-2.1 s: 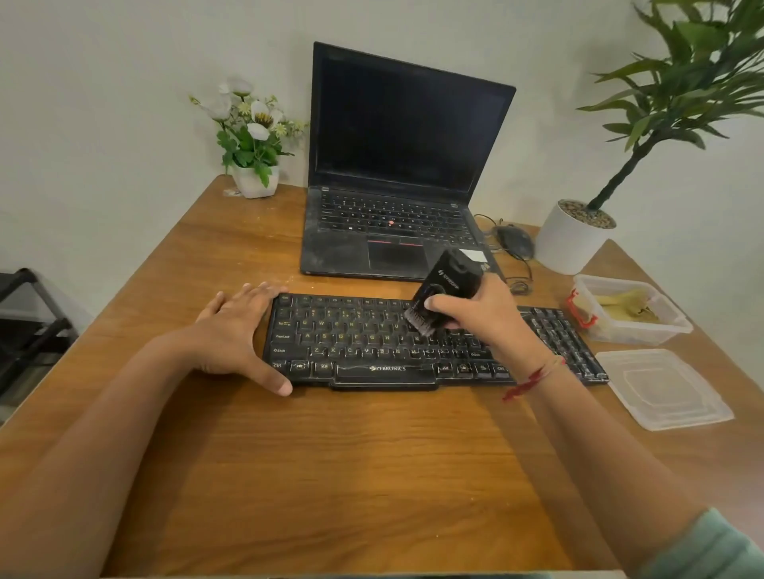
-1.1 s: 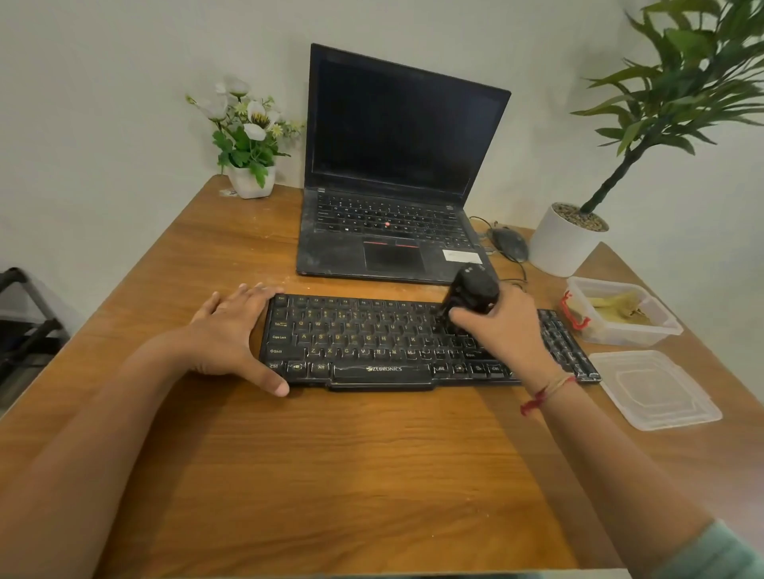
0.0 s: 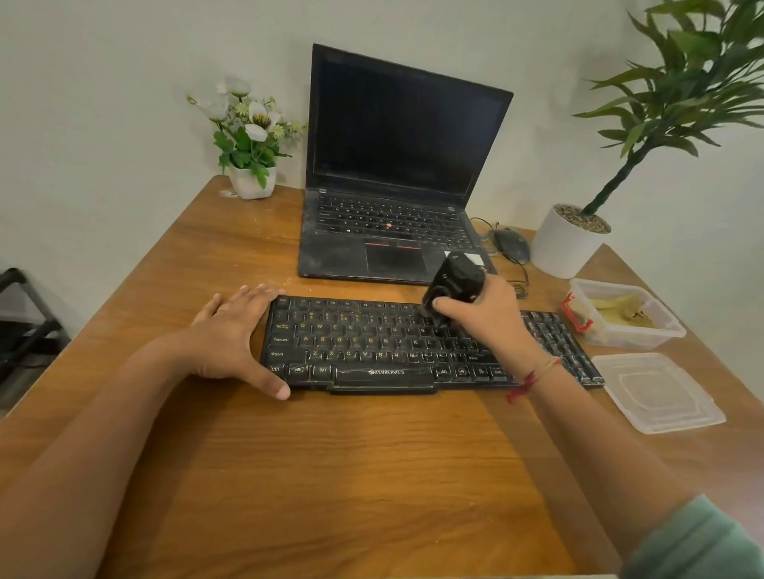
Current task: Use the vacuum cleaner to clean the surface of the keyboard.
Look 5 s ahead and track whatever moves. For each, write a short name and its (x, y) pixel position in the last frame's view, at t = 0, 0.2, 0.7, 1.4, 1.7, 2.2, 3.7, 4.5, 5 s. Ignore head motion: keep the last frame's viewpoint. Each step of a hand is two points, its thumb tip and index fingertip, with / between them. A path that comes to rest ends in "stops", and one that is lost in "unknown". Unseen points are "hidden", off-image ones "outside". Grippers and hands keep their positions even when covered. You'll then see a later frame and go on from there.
black handheld keyboard vacuum with brush: (452, 286) (498, 282) (482, 311) (477, 311) (489, 308) (518, 302) (443, 281) (321, 295) (294, 301)
right hand: (435, 302)/(449, 296) (477, 292)/(494, 290) (463, 329)/(474, 318) (460, 329)/(471, 314) (470, 326)/(483, 311) (495, 313)/(516, 295) (425, 295)/(438, 280) (299, 316)/(314, 296) (275, 328)/(295, 316)

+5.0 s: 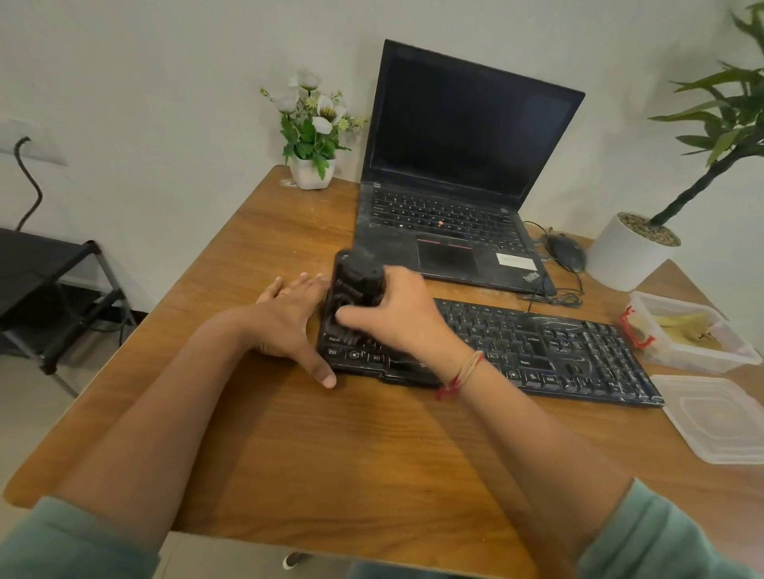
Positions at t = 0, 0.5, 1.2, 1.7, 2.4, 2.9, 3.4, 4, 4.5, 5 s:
black handheld keyboard vacuum with brush: (356, 290) (377, 312) (344, 315) (414, 288) (432, 299) (431, 322) (469, 310) (458, 334) (508, 310) (506, 337)
left hand: (336, 388)/(344, 279) (338, 385)/(340, 274) (337, 387)/(346, 284) (338, 381)/(343, 274) (345, 371)/(343, 274) stops
right hand: (336, 314)/(356, 304) (356, 335)/(377, 338) (325, 338)/(345, 336) (391, 304)/(407, 301) (410, 316)/(427, 315) (411, 341)/(430, 340) (446, 322)/(461, 324) (438, 352)/(454, 346) (482, 323)/(499, 327) (486, 356)/(499, 356)

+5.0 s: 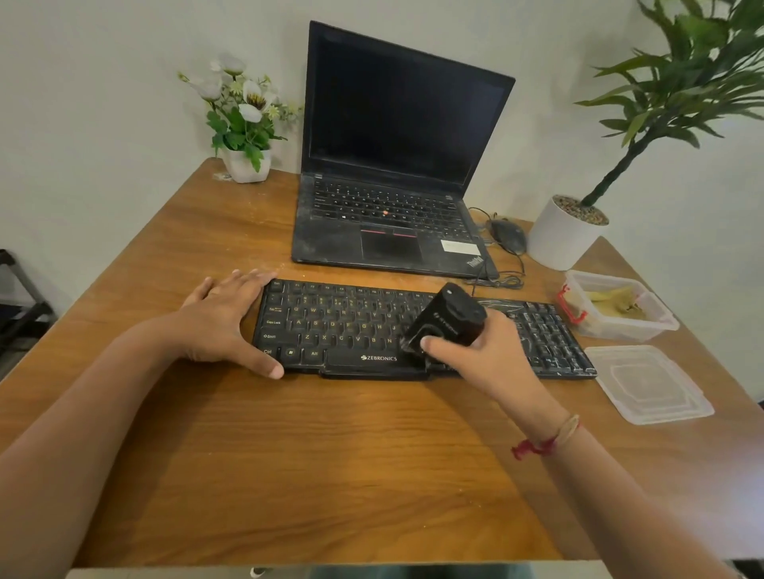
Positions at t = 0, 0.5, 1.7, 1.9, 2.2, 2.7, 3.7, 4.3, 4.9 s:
black handheld keyboard vacuum with brush: (444, 322) (476, 301) (474, 324) (487, 322) (505, 318) (503, 329) (495, 325) (483, 337) (516, 311)
right hand: (426, 343)/(438, 341) (454, 314)/(467, 317) (451, 338)/(465, 336) (464, 337)/(480, 336) (475, 332)/(490, 333) (481, 345)/(497, 330) (476, 344)/(486, 330) (464, 360)/(472, 342) (495, 329)/(515, 315)

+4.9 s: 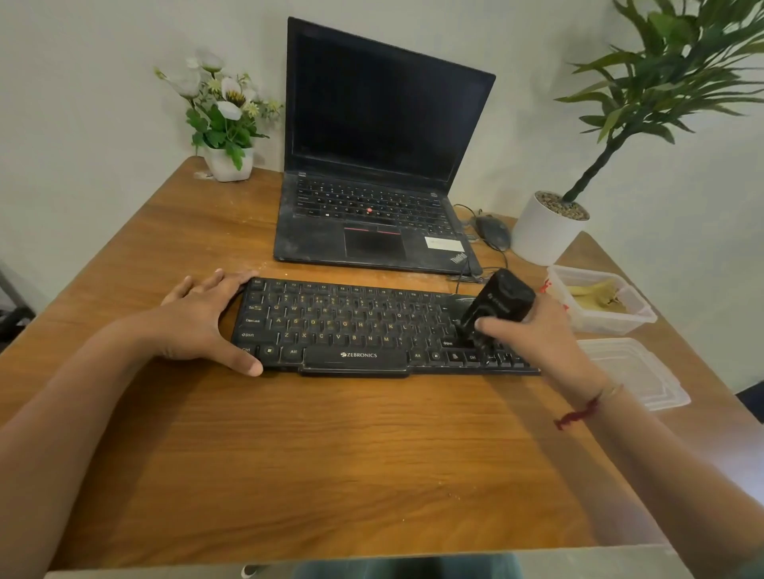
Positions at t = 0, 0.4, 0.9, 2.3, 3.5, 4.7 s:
black handheld keyboard vacuum with brush: (495, 307) (493, 329) (511, 319) (520, 267) (474, 274) (512, 281)
right hand: (476, 325)/(494, 310) (473, 350)/(489, 342) (492, 341)/(506, 332) (501, 282)/(518, 288) (458, 290)/(474, 270) (491, 295)/(509, 296)

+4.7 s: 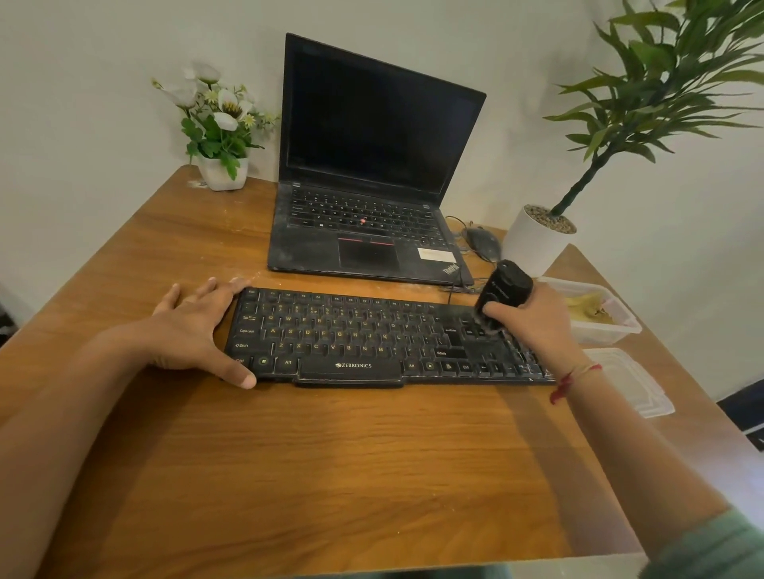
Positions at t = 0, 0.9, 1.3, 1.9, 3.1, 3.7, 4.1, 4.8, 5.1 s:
black handheld keyboard vacuum with brush: (503, 293) (517, 312) (526, 319) (549, 334) (582, 344) (590, 352) (582, 353) (587, 340) (584, 330)
right hand: (483, 306)/(499, 307) (496, 324)/(511, 312) (504, 331)/(520, 319) (523, 347)/(538, 337) (556, 354)/(574, 361) (562, 354)/(580, 360) (554, 358)/(571, 363) (561, 348)/(574, 356) (560, 337)/(573, 334)

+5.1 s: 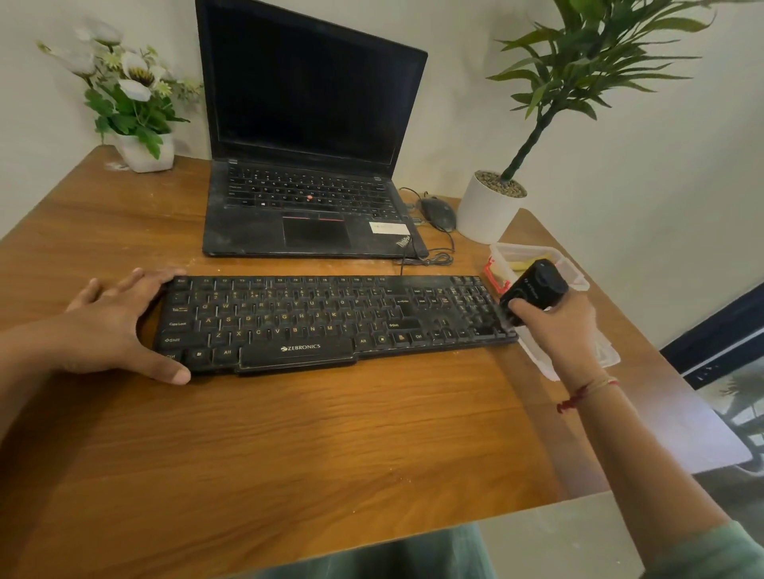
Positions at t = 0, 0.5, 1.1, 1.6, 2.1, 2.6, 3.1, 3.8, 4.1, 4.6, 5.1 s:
black handheld keyboard vacuum with brush: (532, 291) (485, 247) (469, 251) (465, 273) (477, 260) (483, 274) (487, 270) (468, 292) (479, 281) (484, 282) (507, 278)
left hand: (178, 376)/(187, 264) (181, 377)/(189, 264) (172, 379)/(181, 266) (147, 385)/(174, 281) (155, 383)/(172, 275) (153, 383)/(176, 279) (153, 386)/(175, 279) (151, 385)/(175, 278) (157, 383)/(167, 271) (157, 382)/(173, 276) (157, 380)/(175, 278)
right hand: (510, 300)/(523, 296) (470, 264)/(483, 256) (455, 268)/(464, 253) (449, 291)/(454, 273) (461, 276)/(471, 266) (467, 292)/(473, 279) (470, 290)/(478, 279) (453, 310)/(462, 287) (460, 299)/(470, 283) (469, 299)/(476, 285) (486, 298)/(493, 283)

